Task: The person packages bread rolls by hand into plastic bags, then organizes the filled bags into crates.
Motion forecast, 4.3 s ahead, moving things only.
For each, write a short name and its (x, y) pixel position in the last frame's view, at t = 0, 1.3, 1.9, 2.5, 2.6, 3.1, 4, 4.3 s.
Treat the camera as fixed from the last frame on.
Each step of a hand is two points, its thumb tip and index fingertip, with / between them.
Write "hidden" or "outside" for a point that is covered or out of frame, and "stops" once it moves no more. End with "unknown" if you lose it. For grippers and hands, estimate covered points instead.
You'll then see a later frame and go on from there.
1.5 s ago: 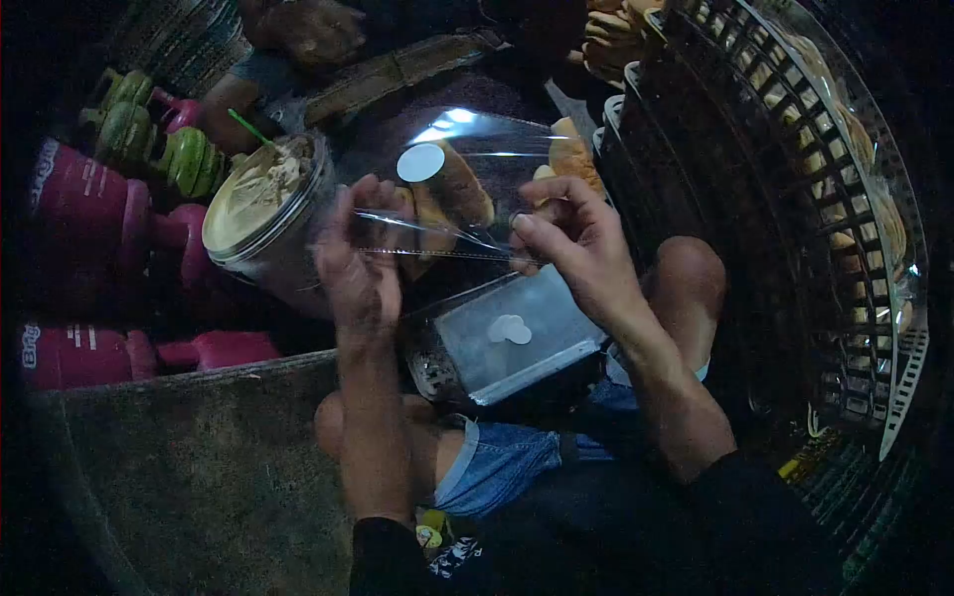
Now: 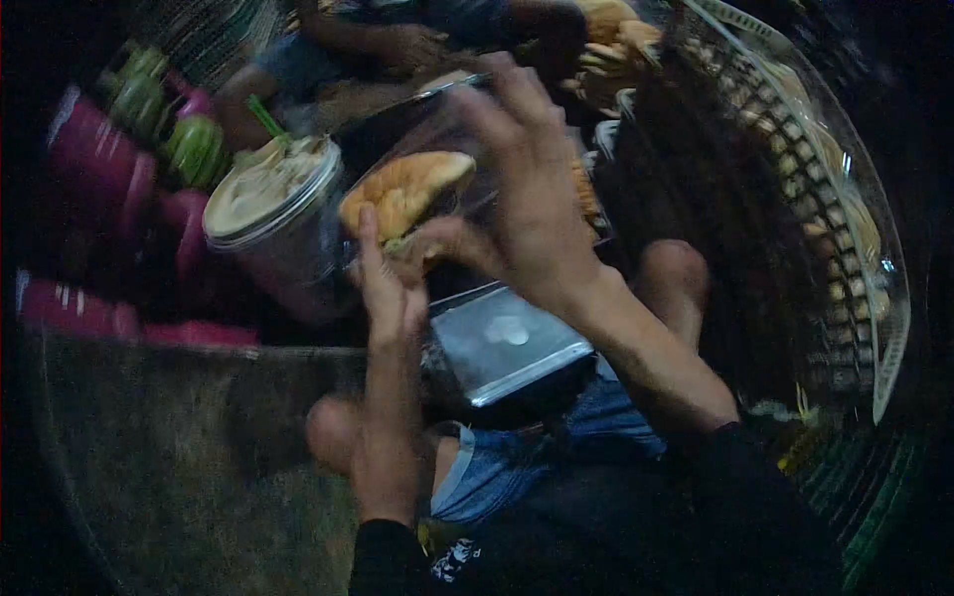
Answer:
stack of pale plastic crates: (768, 223) (768, 223) (768, 223) (768, 223) (768, 223) (783, 188) (795, 195) (797, 190)
left hand: (359, 212)/(373, 197) (455, 206)/(456, 208) (437, 219)/(433, 217) (450, 223)/(440, 216) (442, 220)/(434, 212) (423, 215)/(416, 205) (334, 251)/(325, 251) (364, 251)/(353, 252)
right hand: (438, 209)/(438, 129) (845, 256)/(866, 256) (920, 415)/(930, 396) (923, 379)/(924, 363) (929, 318)/(940, 292) (872, 289)/(886, 277) (886, 244)/(900, 244) (885, 229)/(894, 228)

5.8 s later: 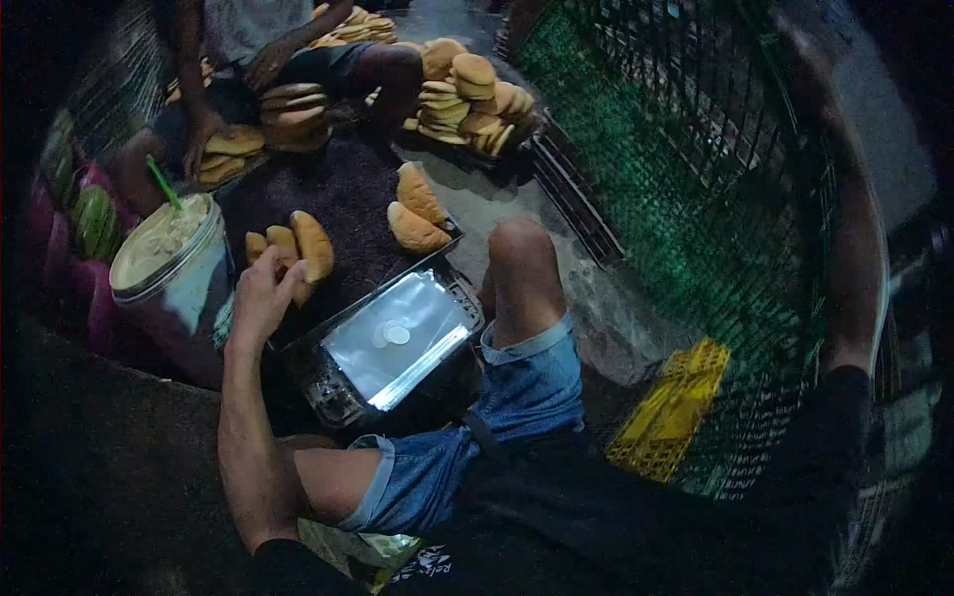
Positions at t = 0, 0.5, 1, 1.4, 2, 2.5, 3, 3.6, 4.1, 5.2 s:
green plastic crate: (686, 223) (547, 236) (521, 221) stops
filled bread roll: (312, 244) (312, 244) (312, 244) (312, 244) (312, 244) (314, 223) (362, 178) (469, 149) (457, 221) (457, 221)
filled bread roll: (283, 244) (283, 244) (283, 244) (283, 244) (283, 244) (283, 244) (283, 244) (283, 244) (283, 244) (361, 230)
clear plastic bag: hidden hidden hidden (416, 234) (348, 208) (229, 266) (346, 176) (471, 145) hidden hidden
clear plastic bag: hidden hidden hidden hidden hidden hidden hidden hidden (403, 316) (247, 262)
left hand: (303, 260)/(288, 258) (415, 321)/(384, 343) (412, 315)/(395, 338) (414, 230)/(405, 261) (293, 206)/(302, 208) (171, 292)/(191, 285) (284, 214)/(290, 205) (447, 216)/(425, 231) (440, 274)/(429, 297) (186, 281)/(194, 278)
right hand: (778, 69)/(761, 66) (507, 187)/(526, 189) (454, 222)/(463, 225) (444, 197)/(437, 192) (412, 213)/(406, 222) (337, 238)/(340, 228) (416, 145)/(406, 156) (473, 168)/(476, 144) (455, 174)/(442, 167) (391, 172)/(384, 169)

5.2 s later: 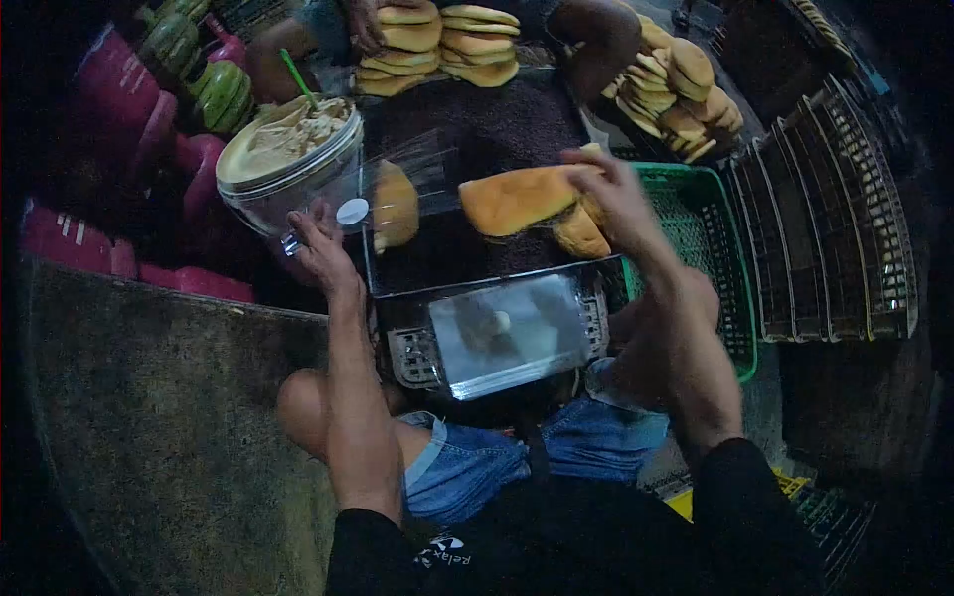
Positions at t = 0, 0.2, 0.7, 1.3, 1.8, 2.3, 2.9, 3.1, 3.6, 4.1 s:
filled bread roll: (519, 200) (556, 188) (471, 152) (636, 220) stops
filled bread roll: (394, 206) (394, 206) (394, 206) (394, 206) (394, 206) (394, 206) (478, 192) (565, 182) (460, 178) (657, 196)
clear plastic bag: (376, 197) (430, 200) (512, 153) (636, 219) stops
clear plastic bag: hidden hidden hidden hidden (515, 339) (390, 189) (361, 194) (402, 189) (504, 173) (657, 196)
left hand: (290, 214)/(307, 202) (345, 201)/(362, 182) (518, 164)/(520, 160) (551, 333)/(527, 335) (573, 304)/(547, 319) (306, 179)/(312, 193) (278, 216)/(286, 209) (310, 200)/(311, 191) (441, 180)/(446, 171) (559, 335)/(524, 338)
right hand: (573, 171)/(566, 158) (631, 159)/(617, 144) (626, 174)/(645, 121) (644, 185)/(658, 176) (578, 287)/(580, 268) (473, 218)/(480, 210) (513, 185)/(516, 171) (621, 157)/(615, 136) (542, 186)/(551, 152) (651, 206)/(669, 194)

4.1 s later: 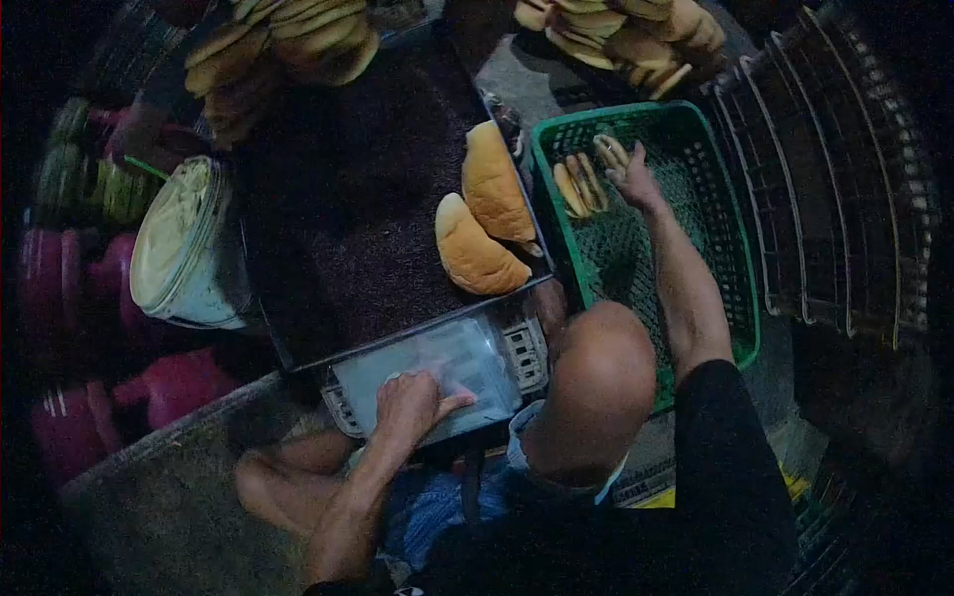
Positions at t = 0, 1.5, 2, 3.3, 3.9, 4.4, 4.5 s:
filled bread roll: (611, 155) (612, 182) stops
filled bread roll: (477, 249) (477, 249) (477, 249) (477, 249) (363, 234) (277, 260) (263, 276)
clear plastic bag: (611, 155) (610, 183) stops
clear plastic bag: hidden (327, 186) (165, 273) (225, 243) (237, 278) (295, 231) (270, 256)
left hand: (470, 397)/(433, 401) (150, 314)/(164, 310) (93, 386)/(103, 355) (144, 354)/(162, 314) (165, 354)/(192, 335) (225, 372)/(252, 310) (228, 364)/(258, 308)
right hand: (605, 169)/(631, 146) (279, 335)/(302, 332) (285, 255)/(279, 245) (488, 279)/(472, 248) (363, 290)/(379, 205) (298, 377)/(267, 325) (302, 383)/(255, 354)

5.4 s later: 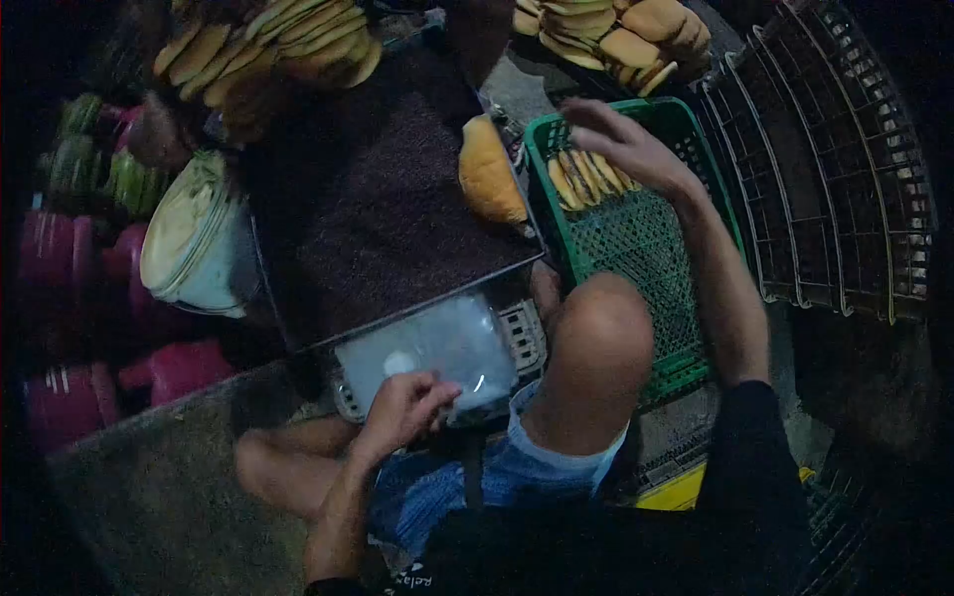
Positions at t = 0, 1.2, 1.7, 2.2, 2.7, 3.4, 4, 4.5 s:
filled bread roll: (490, 171) (429, 177) (338, 277) (576, 143) (634, 162) stops
filled bread roll: hidden (285, 270) (285, 270) (285, 270) (285, 270) (285, 270) (280, 267) (340, 285)
clear plastic bag: (425, 358) (273, 300) (318, 294) (571, 138) (635, 162) stops
clear plastic bag: hidden hidden hidden hidden hidden (348, 304) (210, 377) (302, 304)
left hand: (453, 388)/(439, 408) (202, 363)/(227, 333) (247, 342)/(282, 287) (514, 227)/(503, 214) (478, 366)/(448, 384) (308, 342)/(340, 324) (189, 440)/(197, 402) (206, 369)/(228, 324)
right hand: (581, 152)/(576, 121) (454, 181)/(440, 130) (387, 266)/(392, 199) (597, 208)/(613, 159) (630, 144)/(649, 126) (515, 366)/(499, 348) (281, 312)/(302, 275) (393, 264)/(396, 203)

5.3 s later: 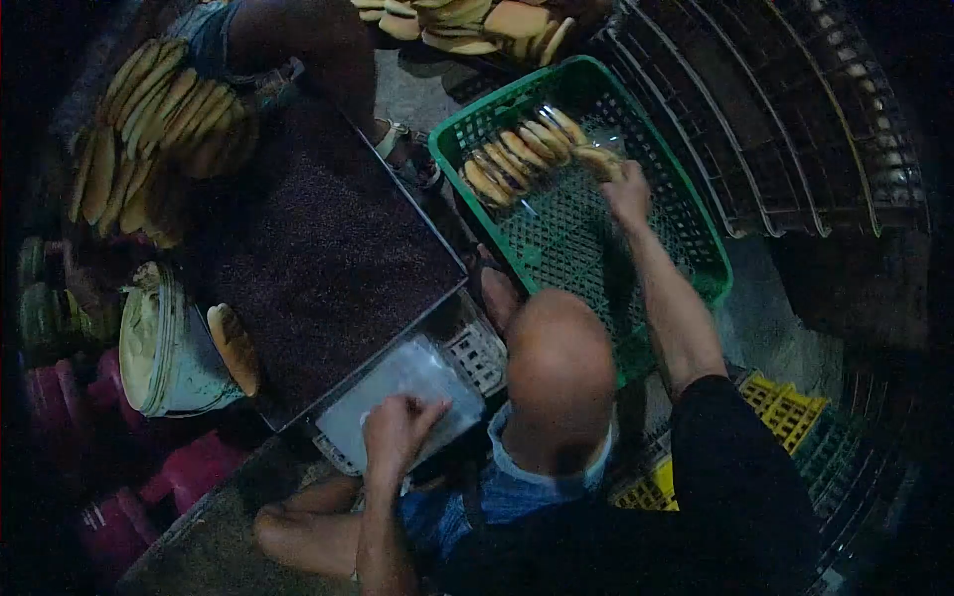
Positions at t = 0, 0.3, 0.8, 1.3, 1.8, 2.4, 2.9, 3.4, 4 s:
filled bread roll: (599, 161) (575, 123) stops
filled bread roll: (234, 347) (234, 347) (234, 347) (234, 347) (333, 358) (323, 241) (626, 129) (599, 126) (599, 126)
clear plastic bag: (599, 161) (575, 123) stops
clear plastic bag: hidden hidden (342, 382) (199, 437) (246, 362) (326, 241) (626, 129) (599, 126) (599, 126)
clear plastic bag: hidden hidden hidden hidden hidden hidden hidden (290, 434) (169, 516)
left hand: (443, 399)/(420, 413) (435, 412)/(412, 432) (361, 434)/(387, 429) (198, 521)/(199, 498) (195, 464)/(190, 438) (281, 321)/(316, 273) (432, 416)/(401, 426) (333, 425)/(357, 432) (185, 520)/(184, 494)
right hand: (604, 177)/(617, 153) (572, 124)/(591, 96) (380, 469)/(374, 429) (244, 408)/(250, 371) (320, 364)/(311, 335) (356, 373)/(278, 313) (632, 120)/(664, 89) (330, 456)/(332, 436) (242, 392)/(252, 359)

